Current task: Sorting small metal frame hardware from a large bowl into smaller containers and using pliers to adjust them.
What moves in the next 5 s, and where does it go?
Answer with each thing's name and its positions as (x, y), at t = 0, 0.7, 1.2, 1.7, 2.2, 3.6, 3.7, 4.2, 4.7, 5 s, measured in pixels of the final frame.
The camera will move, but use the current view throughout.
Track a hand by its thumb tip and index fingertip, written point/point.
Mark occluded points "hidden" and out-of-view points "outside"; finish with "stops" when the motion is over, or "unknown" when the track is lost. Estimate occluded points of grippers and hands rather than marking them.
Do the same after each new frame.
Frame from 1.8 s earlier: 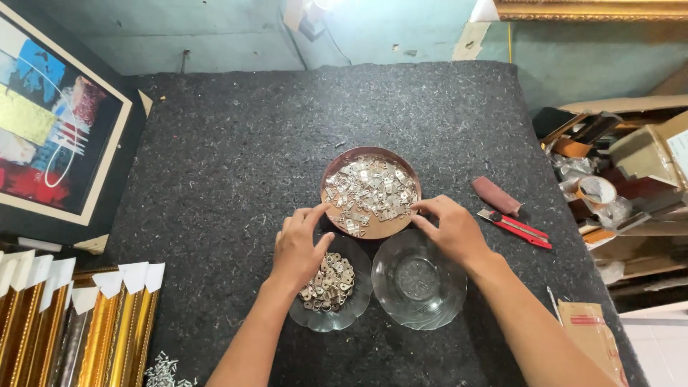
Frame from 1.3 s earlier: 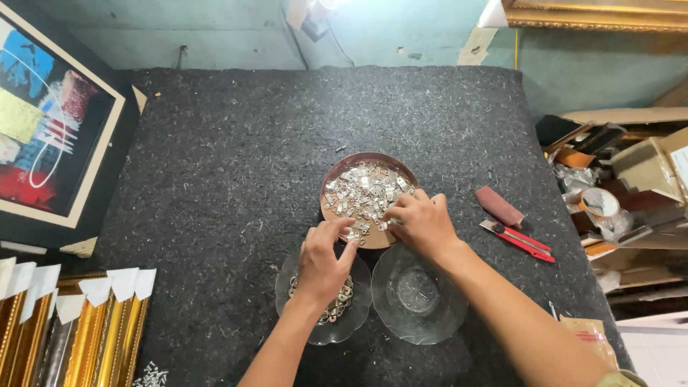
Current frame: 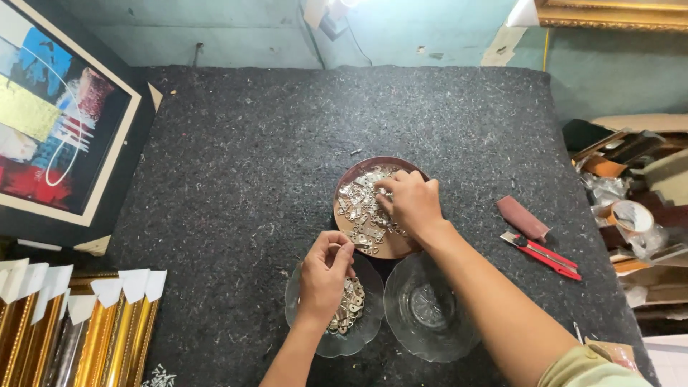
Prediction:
small metal frame hanger: (340, 246) (354, 254) (416, 322) outside outside outside outside outside outside outside
left hand: (349, 244)/(351, 251) (361, 257)/(355, 253) (403, 331)/(406, 322) outside outside outside outside outside outside outside
right hand: (379, 196)/(379, 187) (387, 203)/(386, 205) (445, 317)/(434, 307) outside outside outside outside outside outside outside

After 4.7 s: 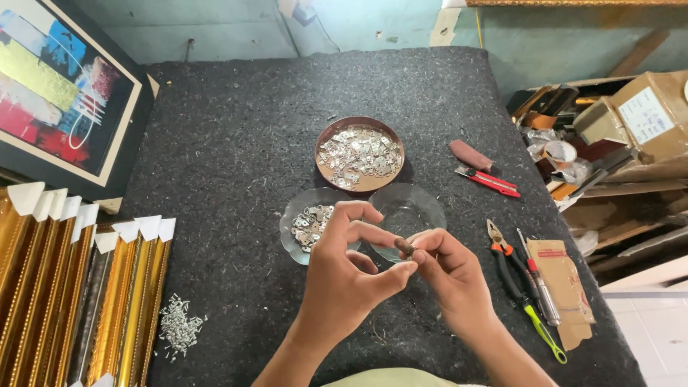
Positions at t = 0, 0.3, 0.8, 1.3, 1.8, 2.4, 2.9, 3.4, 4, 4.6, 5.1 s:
orange and black pliers: (502, 250) (502, 250) (502, 250) (502, 250) (502, 250) (502, 250) (504, 247) (509, 219) (510, 221) (506, 229) (434, 240)
small metal frame hanger: (404, 247) (402, 244) (403, 246) (404, 237) (403, 239) (380, 228) (373, 239) (373, 235) (377, 226) (398, 233) (362, 240)
left hand: (409, 265)/(381, 223) (400, 252)/(371, 226) (399, 249)/(373, 227) (403, 250)/(382, 224) (395, 241)/(364, 233) (380, 233)/(377, 237) (372, 241)/(370, 243) (374, 237)/(373, 240) (376, 229)/(375, 230) (395, 235)/(399, 231) (354, 240)/(355, 245)
right hand: (417, 252)/(414, 261) (413, 252)/(412, 260) (409, 257)/(406, 231) (411, 243)/(409, 246) (408, 242)/(409, 256) (456, 228)/(444, 227) (502, 269)/(510, 261) (521, 223)/(513, 237) (514, 221)/(513, 233) (512, 236)/(499, 247) (431, 259)/(437, 259)

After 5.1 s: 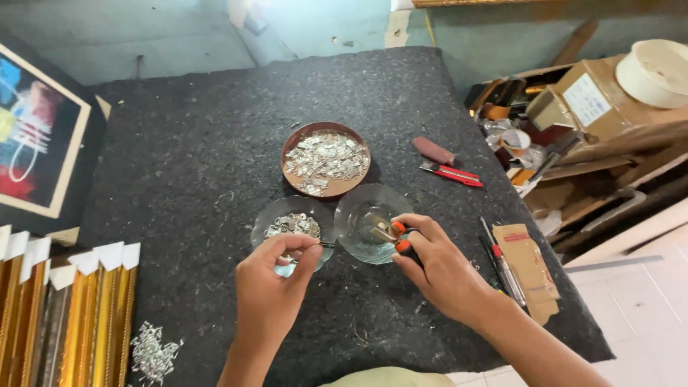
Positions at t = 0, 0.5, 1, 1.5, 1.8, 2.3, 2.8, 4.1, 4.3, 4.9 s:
orange and black pliers: (402, 236) (378, 251) (385, 251) (389, 250) (390, 249) (387, 250) (388, 246) (327, 240) (329, 237) (438, 198)
small metal frame hanger: (326, 245) (326, 248) (336, 249) (337, 251) (336, 252) (335, 251) (327, 247) (291, 229) (293, 222) hidden
left hand: (317, 246)/(320, 251) (310, 254)/(313, 257) (318, 257)/(320, 260) (319, 260)/(320, 265) (322, 260)/(320, 265) (321, 258)/(321, 264) (312, 252)/(315, 255) (279, 291)/(278, 284) (281, 283)/(281, 276) (305, 218)/(306, 220)
right hand: (397, 256)/(403, 255) (377, 272)/(382, 251) (385, 272)/(388, 248) (388, 270)/(399, 252) (391, 269)/(396, 249) (387, 270)/(397, 252) (387, 268)/(405, 255) (322, 250)/(344, 254) (324, 246)/(345, 249) (430, 204)/(443, 205)

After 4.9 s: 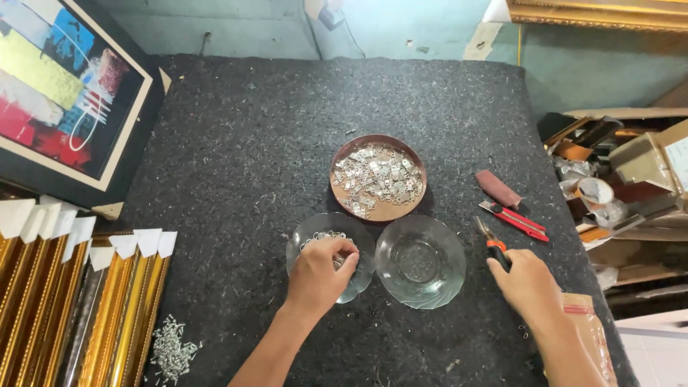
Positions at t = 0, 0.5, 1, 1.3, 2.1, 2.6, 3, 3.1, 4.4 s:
small metal frame hanger: hidden hidden hidden (369, 162) (344, 165) (343, 173) (342, 173) (344, 172) (382, 228)
left hand: (354, 256)/(355, 258) (374, 193)/(384, 192) (377, 185)/(380, 188) (362, 171)/(371, 161) (343, 169)/(344, 165) (339, 175)/(342, 173) (338, 176)/(341, 173) (339, 175)/(342, 172) (375, 232)/(378, 229)
right hand: (492, 259)/(504, 262) (495, 246)/(496, 241) (453, 208)/(449, 205) (410, 188)/(411, 185) (377, 183)/(383, 183) (366, 178)/(368, 176) (367, 176)/(369, 173) (364, 178)/(363, 176) (399, 213)/(408, 202)

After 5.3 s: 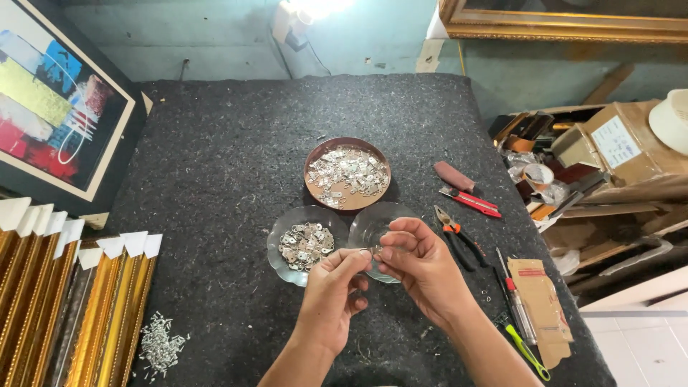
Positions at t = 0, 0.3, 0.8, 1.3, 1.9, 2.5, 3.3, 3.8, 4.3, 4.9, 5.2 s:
small metal frame hanger: (373, 252) (367, 255) (371, 263) (371, 260) (374, 260) (375, 262) (377, 275) (383, 259) (383, 271) (386, 268) (387, 265)
left hand: (369, 255)/(365, 262) (362, 256)/(354, 267) (366, 265)/(353, 276) (367, 262)/(355, 274) (367, 261)/(354, 274) (369, 263)/(348, 275) (378, 268)/(370, 277) (381, 262)/(386, 268) (379, 260)/(380, 271) (385, 259)/(380, 273) (381, 257)/(382, 266)
right hand: (384, 252)/(392, 230) (385, 255)/(395, 234) (385, 262)/(398, 244) (380, 260)/(388, 246) (371, 274)/(379, 245) (383, 269)/(381, 255) (379, 276)/(383, 276) (385, 263)/(390, 266) (382, 273)/(389, 272) (387, 273)/(394, 268) (390, 270)/(396, 261)

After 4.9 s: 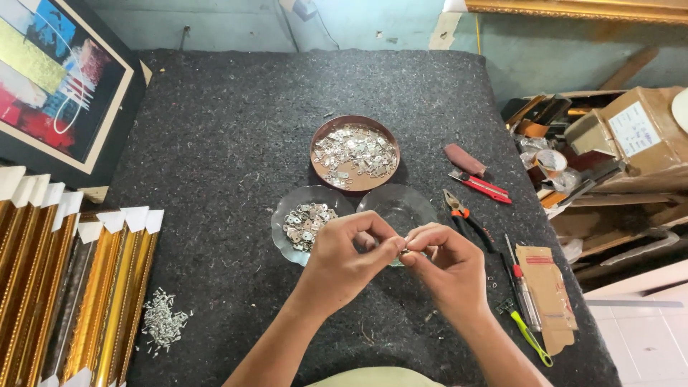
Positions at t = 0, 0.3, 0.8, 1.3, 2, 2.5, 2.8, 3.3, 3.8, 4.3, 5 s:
small metal frame hanger: (404, 250) (405, 247) (406, 246) (411, 254) (416, 230) (418, 232) (420, 230) (411, 228) (415, 228) (405, 220) (404, 222)
left hand: (404, 241)/(398, 256) (401, 238)/(400, 248) (403, 237)/(400, 251) (409, 246)/(409, 258) (413, 242)/(415, 224) (414, 237)/(419, 231) (412, 231)/(418, 233) (406, 230)/(411, 232) (411, 231)/(416, 233) (397, 222)/(403, 219) (395, 223)/(399, 230)
right hand: (404, 256)/(412, 251) (407, 252)/(414, 244) (409, 256)/(411, 252) (413, 257)/(417, 255) (418, 238)/(415, 237) (418, 238)/(418, 241) (419, 237)/(419, 240) (413, 235)/(413, 239) (417, 236)/(416, 238) (408, 227)/(401, 229) (406, 229)/(411, 228)

